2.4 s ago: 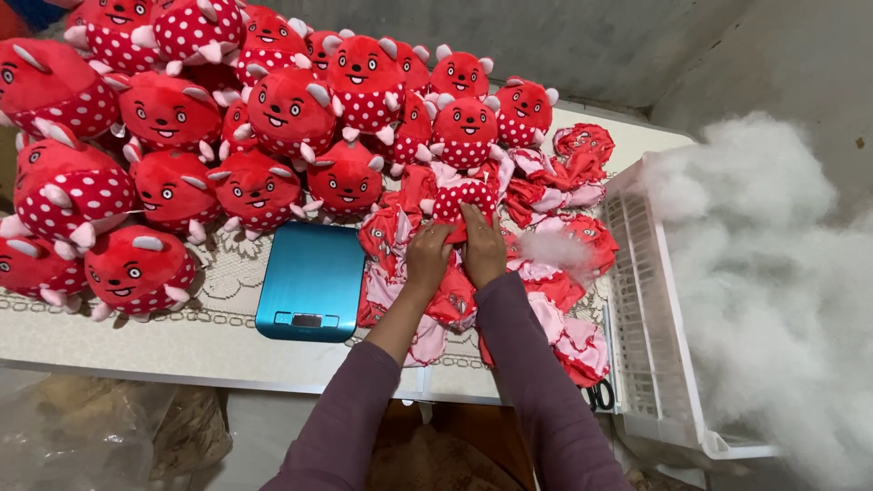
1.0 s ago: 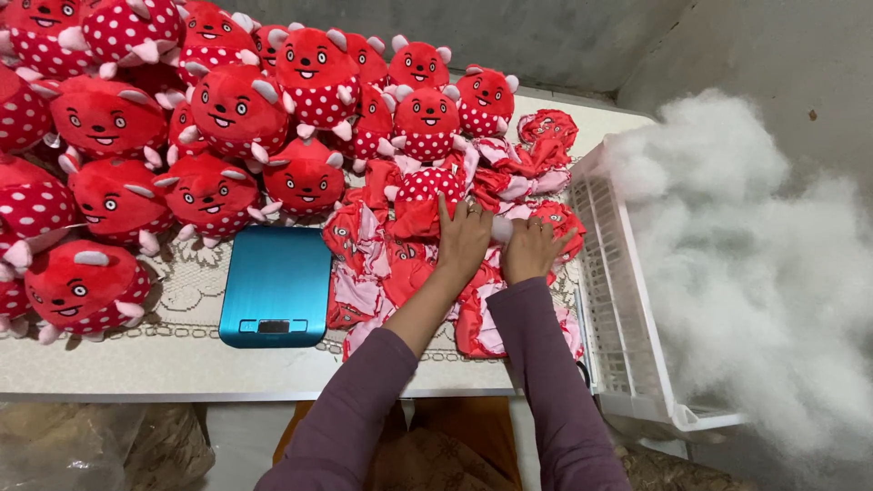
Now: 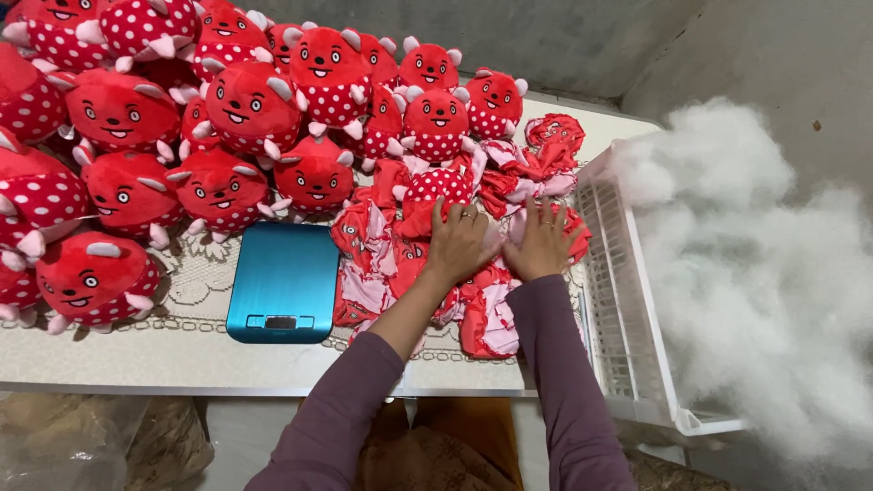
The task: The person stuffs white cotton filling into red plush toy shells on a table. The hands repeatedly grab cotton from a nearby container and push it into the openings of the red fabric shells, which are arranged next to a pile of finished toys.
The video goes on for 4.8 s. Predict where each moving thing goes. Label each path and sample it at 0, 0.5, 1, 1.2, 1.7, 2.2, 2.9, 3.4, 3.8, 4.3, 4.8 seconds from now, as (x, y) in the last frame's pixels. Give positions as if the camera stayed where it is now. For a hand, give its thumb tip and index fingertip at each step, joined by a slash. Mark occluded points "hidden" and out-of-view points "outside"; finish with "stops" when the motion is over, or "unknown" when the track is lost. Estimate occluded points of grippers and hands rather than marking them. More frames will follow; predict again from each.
small clump of white cotton filling: (521, 229) (533, 243) stops
left hand: (502, 237)/(480, 225) (465, 236)/(454, 183) (427, 211)/(410, 180) (424, 216)/(416, 187) (424, 226)/(424, 195) (414, 234)/(417, 191) (410, 231)/(413, 188) (417, 231)/(427, 198) stops
right hand: (505, 243)/(529, 194) (468, 210)/(473, 187) (433, 233)/(424, 216) (435, 227)/(432, 222) (442, 204)/(441, 184) (427, 213)/(428, 205) (432, 212)/(430, 179) (443, 186)/(438, 184) (435, 224)/(434, 191) (432, 201)/(423, 169) (450, 217)/(427, 189)

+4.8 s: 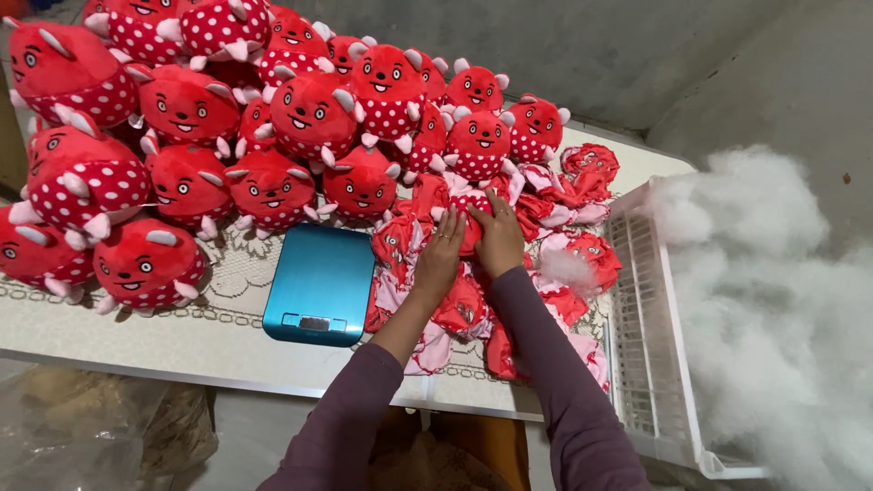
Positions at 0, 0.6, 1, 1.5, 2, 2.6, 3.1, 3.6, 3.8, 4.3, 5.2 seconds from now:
left hand: (452, 252)/(465, 215) (458, 253)/(472, 214) (466, 249)/(478, 224) (460, 248)/(477, 218) (464, 250)/(475, 234) (458, 250)/(476, 219) (464, 245)/(477, 233) (470, 240)/(470, 242) (474, 241)/(472, 242) (474, 242)/(471, 249) (468, 241)/(466, 251)
right hand: (487, 236)/(468, 206) (478, 244)/(492, 208) (478, 253)/(488, 212) (485, 246)/(480, 232) (487, 260)/(483, 219) (485, 250)/(482, 235) (490, 256)/(485, 236) (493, 244)/(490, 211) (494, 250)/(483, 223) (495, 246)/(483, 219) (497, 251)/(488, 215)

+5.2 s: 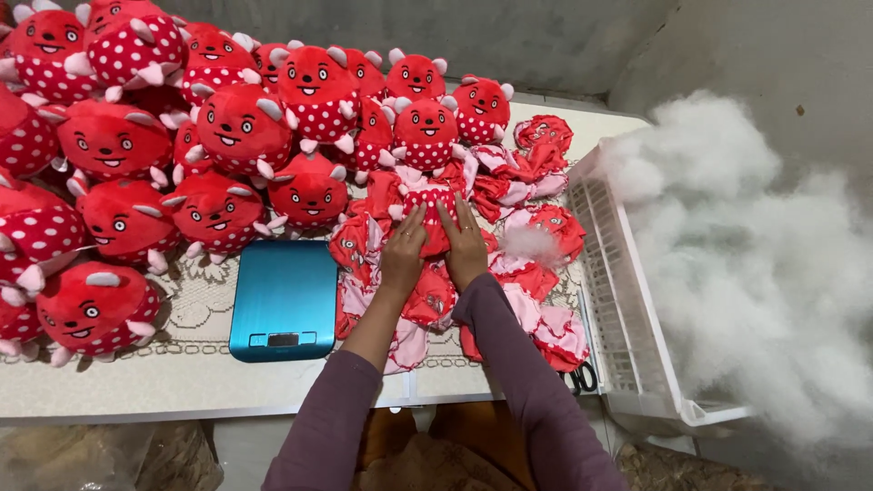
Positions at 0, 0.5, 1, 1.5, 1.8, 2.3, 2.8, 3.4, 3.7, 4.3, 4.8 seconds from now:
small clump of white cotton filling: (528, 243) (528, 243) (520, 230) (514, 239) (510, 240) (508, 243) (500, 242) (527, 243) stops
left hand: (423, 231)/(422, 241) (417, 234)/(433, 212) (465, 219)/(467, 206) (495, 236)/(501, 226) (499, 231)/(511, 211) (496, 237)/(493, 233) (495, 240)/(484, 232) (463, 238)/(467, 209) (430, 231)/(418, 198) (421, 230)/(415, 201) (421, 232)/(418, 203)
right hand: (454, 236)/(437, 201) (449, 234)/(434, 212) (512, 248)/(521, 209) (514, 255)/(526, 216) (512, 241)/(516, 218) (519, 246)/(518, 239) (501, 251)/(502, 235) (455, 240)/(453, 210) (455, 211)/(455, 199) (431, 235)/(429, 229) (442, 218)/(435, 204)

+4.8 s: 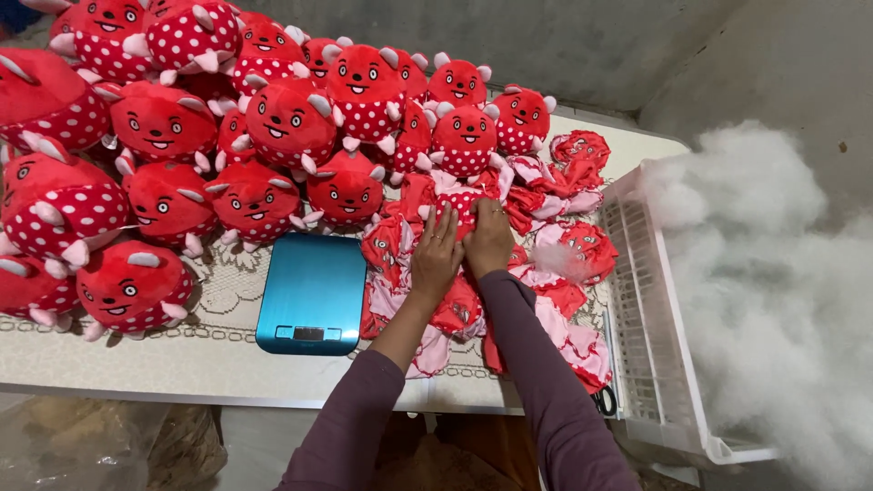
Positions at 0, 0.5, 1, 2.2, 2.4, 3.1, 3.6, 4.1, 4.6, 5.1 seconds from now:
small clump of white cotton filling: (555, 259) (555, 259) (555, 259) (555, 259) (555, 259) (543, 253) (539, 245) (543, 246) (547, 247) (557, 252)
left hand: (457, 240)/(457, 212) (450, 243)/(457, 207) (455, 243)/(463, 213) (457, 245)/(458, 209) (459, 247)/(460, 216) (477, 251)/(484, 224) (537, 239)/(545, 220) (535, 237)/(528, 240) (520, 231)/(499, 222) (488, 251)/(489, 213)
right hand: (478, 229)/(473, 214) (473, 231)/(472, 219) (463, 213)/(453, 180) (469, 234)/(464, 192) (467, 232)/(461, 182) (539, 265)/(540, 223) (534, 245)/(545, 228) (540, 245)/(541, 249) (537, 260)/(562, 224) (485, 252)/(484, 217)

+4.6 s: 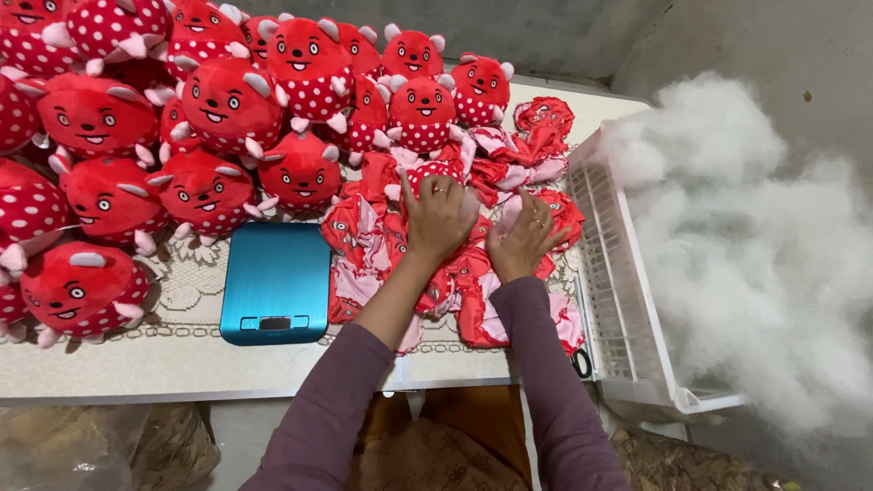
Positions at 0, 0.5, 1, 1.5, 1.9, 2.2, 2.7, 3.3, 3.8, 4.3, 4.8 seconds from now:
left hand: (478, 202)/(457, 194) (448, 225)/(445, 186) (414, 211)/(408, 179) (421, 216)/(420, 187) (419, 222)/(421, 183) (420, 215)/(418, 187) (420, 217)/(422, 185) (412, 225)/(413, 196) (415, 217)/(417, 184) (421, 225)/(418, 188) (415, 215)/(418, 189)
right hand: (501, 231)/(522, 192) (444, 225)/(441, 190) (430, 221)/(422, 200) (431, 184)/(421, 164) (429, 217)/(437, 203) (428, 200)/(437, 188) (423, 193)/(412, 160) (418, 191)/(408, 158) (426, 216)/(416, 164) (424, 192)/(418, 173) (430, 218)/(441, 181)

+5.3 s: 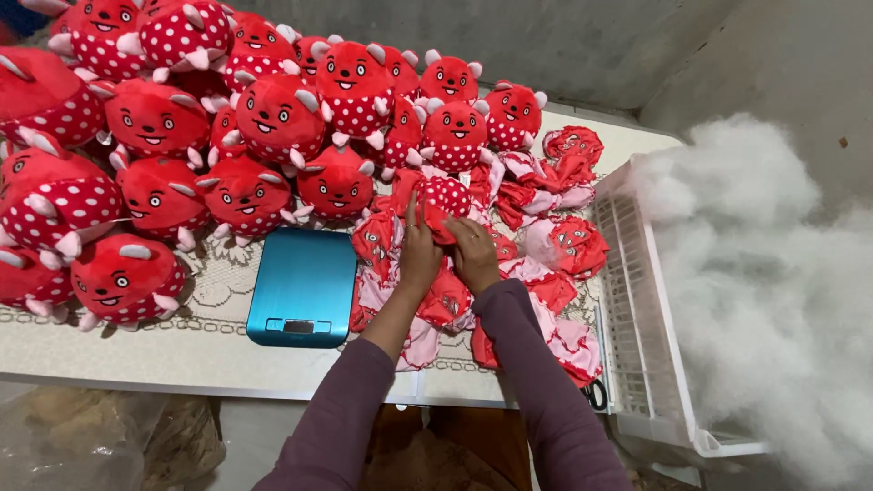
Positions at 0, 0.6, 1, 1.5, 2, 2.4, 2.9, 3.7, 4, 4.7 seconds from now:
red polka-dot plush toy shell: (442, 206) (454, 213) stops
small clump of white cotton filling: (546, 244) (546, 244) (546, 244) (546, 244) (546, 244) (546, 244) (511, 249) (490, 231) (474, 232) (459, 235)
left hand: (438, 235)/(427, 196) (448, 241)/(458, 222) (447, 241)/(457, 224) (453, 240)/(459, 222) (442, 241)/(457, 216) (470, 242)/(484, 213) (502, 250)/(514, 215) (479, 235)/(482, 206) (461, 234)/(464, 205) (441, 226)/(442, 199)
right hand: (452, 235)/(441, 219) (465, 239)/(462, 204) (470, 241)/(460, 218) (469, 234)/(459, 216) (463, 230)/(460, 223) (490, 242)/(488, 215) (508, 240)/(507, 230) (494, 232)/(504, 199) (479, 237)/(475, 230) (460, 239)/(462, 220)

